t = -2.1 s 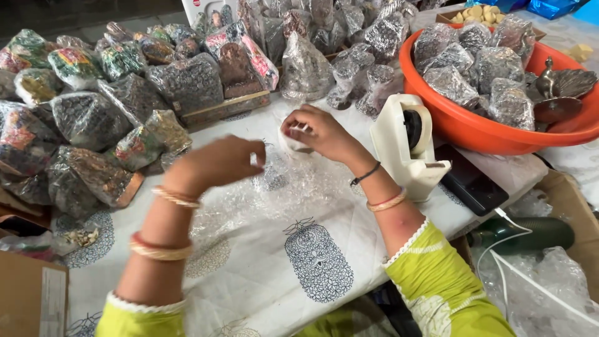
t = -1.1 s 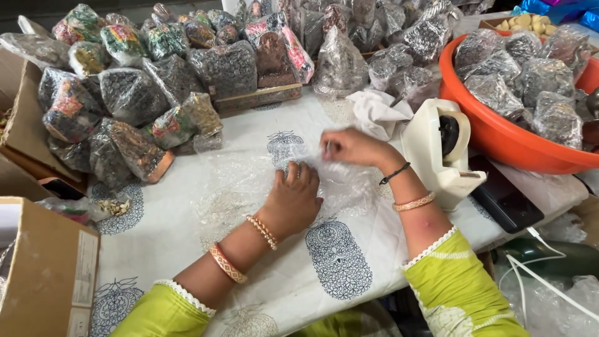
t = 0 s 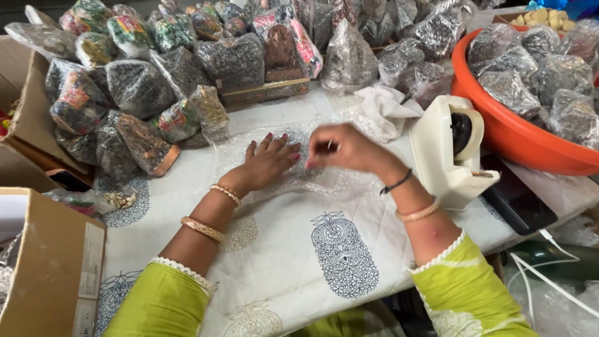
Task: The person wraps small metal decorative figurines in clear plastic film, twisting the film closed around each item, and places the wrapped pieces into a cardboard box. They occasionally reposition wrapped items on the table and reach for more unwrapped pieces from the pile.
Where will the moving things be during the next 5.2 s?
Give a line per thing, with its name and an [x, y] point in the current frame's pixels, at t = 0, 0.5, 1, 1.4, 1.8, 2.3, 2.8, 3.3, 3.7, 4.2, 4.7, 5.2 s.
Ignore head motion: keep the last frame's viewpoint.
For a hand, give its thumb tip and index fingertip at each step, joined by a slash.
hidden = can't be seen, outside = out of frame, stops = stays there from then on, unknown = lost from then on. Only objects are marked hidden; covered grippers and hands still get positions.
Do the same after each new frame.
clear bubble wrap sheet: [295, 164] [290, 166] [283, 168] [286, 166] [279, 172] [285, 172] [295, 168] [298, 170] [298, 163] stops
left hand: [294, 169]/[297, 145] [281, 166]/[289, 146] [282, 165]/[291, 141] [281, 165]/[289, 141] [282, 164]/[288, 139] [282, 173]/[283, 138] [297, 185]/[297, 145] [278, 166]/[264, 142] [310, 178]/[312, 143] stops
right hand: [308, 166]/[315, 154] [303, 191]/[307, 181] [295, 186]/[298, 174] [299, 184]/[305, 173] [319, 205]/[316, 202] [319, 161]/[321, 158] [344, 168]/[339, 129] [346, 174]/[340, 134] [341, 139]/[340, 110] [429, 77]/[437, 49] outside [591, 108]/outside

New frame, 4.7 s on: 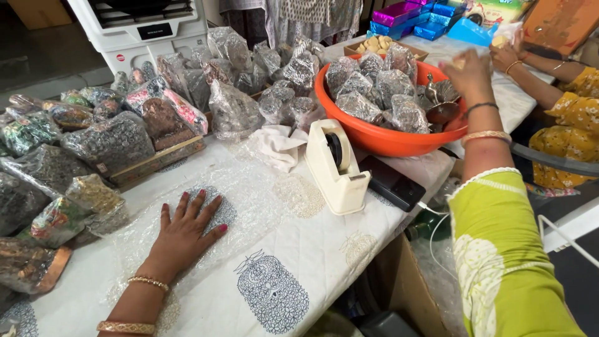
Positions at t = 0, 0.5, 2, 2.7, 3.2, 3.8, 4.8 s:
white cloth: [276, 147] [276, 147] [276, 147] [256, 140] [252, 111] [211, 142] [210, 123]
metal peacock figurine: [439, 98] [434, 91] [328, 64] [188, 208] [182, 208] [186, 210] [194, 214]
left hand: [225, 229]/[218, 198] [225, 229]/[219, 196] [197, 205]/[194, 184] [129, 196]/[161, 188] [135, 193]/[175, 184] [142, 193]/[179, 186] [139, 196]/[186, 191]
right hand: [437, 65]/[456, 59] [425, 102]/[444, 90] [347, 29]/[356, 13] [247, 142]/[240, 132] [259, 114]/[252, 94] [221, 138]/[220, 118] [215, 136]/[205, 127]

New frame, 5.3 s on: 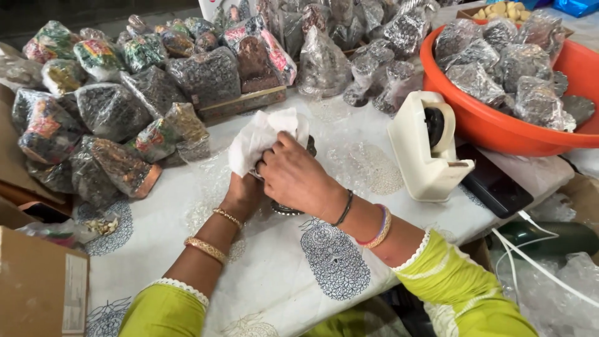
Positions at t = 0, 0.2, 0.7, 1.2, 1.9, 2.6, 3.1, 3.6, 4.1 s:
white cloth: [264, 136] [257, 111] [299, 151] [364, 95] [371, 115] stops
metal peacock figurine: [292, 168] [287, 170] [268, 154] [267, 142] [279, 119] [277, 143] [282, 149] [280, 147] [277, 149]
left hand: [248, 142]/[266, 133] [253, 139]/[272, 136] [240, 149]/[239, 136] [231, 138]/[229, 132] [217, 121]/[229, 116] [255, 194]/[242, 140] [249, 192]/[243, 144] [246, 191]/[240, 147] [238, 193]/[235, 147]
right hand: [267, 176]/[274, 170] [277, 132]/[280, 133] [300, 158]/[296, 151] [343, 96]/[353, 77] [302, 129]/[296, 125] [310, 125]/[291, 118] [307, 144]/[294, 121] [313, 159]/[305, 133] [315, 169]/[308, 146]

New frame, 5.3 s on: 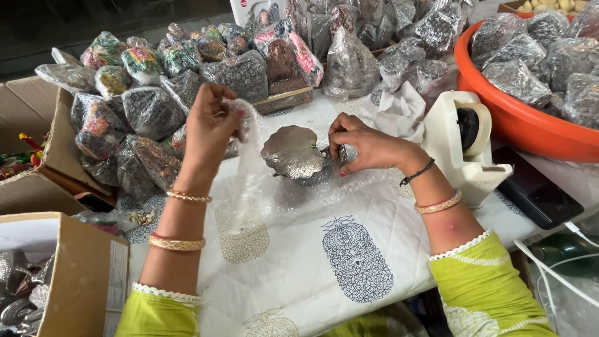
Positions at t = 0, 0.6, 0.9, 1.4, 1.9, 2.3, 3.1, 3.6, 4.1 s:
clear bubble wrap sheet: [281, 183] [309, 177] [309, 177] [302, 178] [302, 178] [305, 178] [306, 180] stops
metal peacock figurine: [299, 156] [308, 163] [310, 165] [303, 161] [301, 162] [304, 161] [305, 165] stops
left hand: [241, 112]/[236, 102] [297, 147]/[297, 129] [301, 158]/[308, 132] [283, 157]/[286, 140] [287, 161]/[288, 145] [298, 177]/[280, 165] [293, 155]/[295, 139] [299, 149]/[298, 145] [306, 161]/[297, 136]
right hand: [343, 179]/[339, 159] [337, 181]/[335, 155] [318, 143]/[315, 124] [308, 147]/[315, 139] [309, 142]/[315, 134] [310, 134]/[315, 131] [311, 131]/[314, 127] [318, 124]/[311, 127] [307, 136]/[313, 121]

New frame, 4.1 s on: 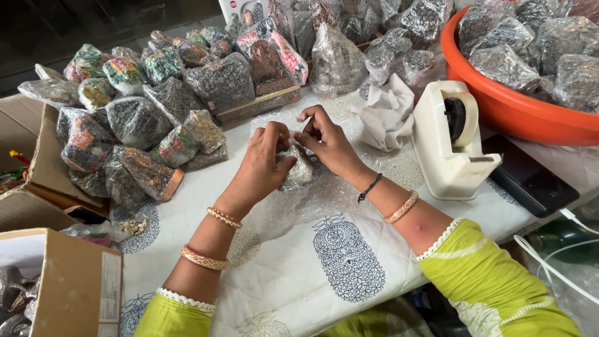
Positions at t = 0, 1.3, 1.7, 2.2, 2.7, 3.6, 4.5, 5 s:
clear bubble wrap sheet: [301, 180] [301, 181] [300, 181] [299, 184] [286, 178] [318, 184] [322, 180] [297, 178]
metal peacock figurine: [298, 166] [299, 167] [298, 167] [296, 165] [283, 159] [307, 169] [305, 171] [291, 168]
left hand: [296, 161]/[285, 136] [295, 165]/[287, 139] [298, 168]/[298, 155] [298, 164]/[299, 152] [243, 208]/[254, 171] [299, 170]/[299, 160] [302, 169]/[297, 156] [265, 123]/[259, 140]
right hand: [296, 136]/[301, 120] [305, 140]/[297, 130] [306, 149]/[304, 139] [296, 152]/[295, 134] [294, 159]/[290, 154] [305, 150]/[297, 147] [306, 171]/[302, 146] [307, 180]/[295, 164]

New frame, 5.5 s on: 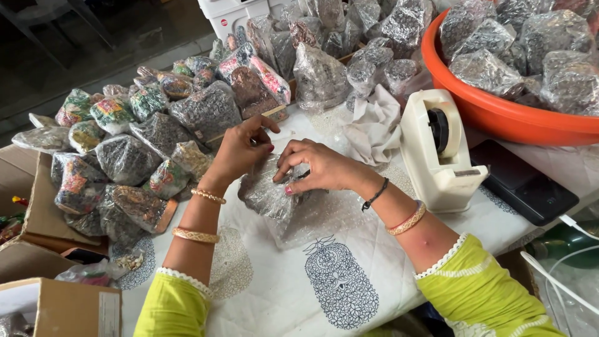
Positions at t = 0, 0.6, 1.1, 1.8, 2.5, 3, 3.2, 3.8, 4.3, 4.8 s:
clear bubble wrap sheet: [285, 197] [284, 195] [284, 195] [295, 196] stops
metal peacock figurine: [275, 189] [274, 186] [275, 187] [283, 185] [287, 181] stops
left hand: [274, 149]/[275, 132] [250, 161]/[254, 149] [269, 150]/[261, 135] [283, 175]/[268, 152] [280, 185]/[271, 164] [280, 187]/[271, 172] [280, 186]/[271, 169] [281, 185]/[266, 149] [282, 186]/[266, 149] [282, 187]/[272, 167]
right hand: [289, 196]/[278, 183] [289, 197]/[280, 182] [291, 195]/[283, 181] [289, 190]/[291, 163] [291, 156]/[297, 151] [277, 150]/[272, 142] [281, 148]/[275, 143] [281, 155]/[293, 147] [292, 160]/[301, 156] [283, 140]/[285, 125]

